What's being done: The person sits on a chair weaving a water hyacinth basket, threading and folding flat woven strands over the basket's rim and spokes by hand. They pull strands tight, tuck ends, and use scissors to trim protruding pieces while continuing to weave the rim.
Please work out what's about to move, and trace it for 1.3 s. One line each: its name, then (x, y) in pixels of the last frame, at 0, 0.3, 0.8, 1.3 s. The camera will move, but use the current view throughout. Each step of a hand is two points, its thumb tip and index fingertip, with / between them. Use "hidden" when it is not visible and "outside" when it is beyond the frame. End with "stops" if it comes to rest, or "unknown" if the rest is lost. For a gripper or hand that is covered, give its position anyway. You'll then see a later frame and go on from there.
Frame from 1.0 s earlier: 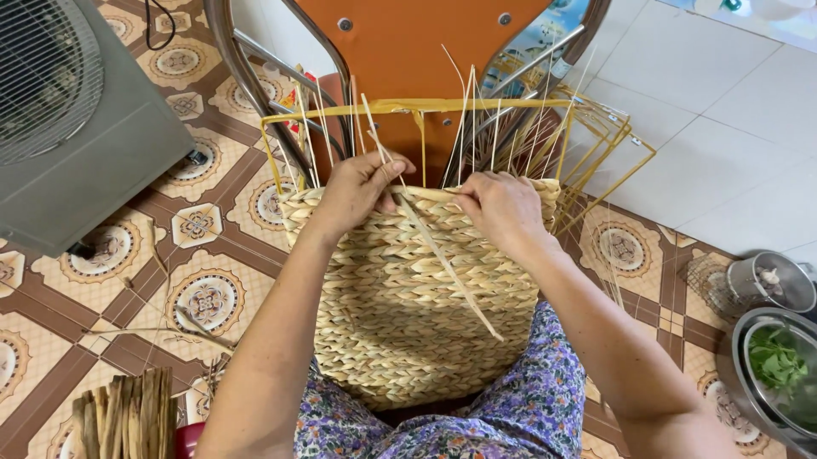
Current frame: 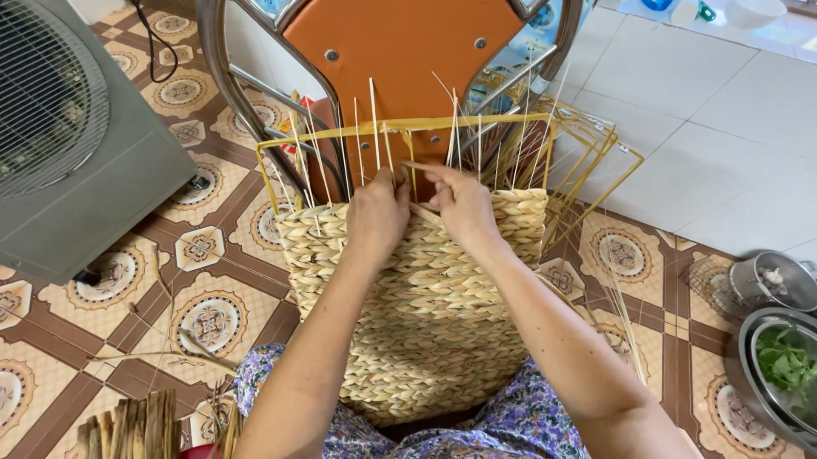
long thin water hyacinth strand: (416, 167) (423, 155) (386, 154) (484, 205)
left hand: (403, 187)/(396, 187) (409, 193)/(413, 186) (409, 193)/(403, 190) (398, 254)/(390, 224)
right hand: (439, 183)/(429, 166) (426, 180)/(419, 168) (423, 184)/(419, 176) (502, 199)/(504, 196)

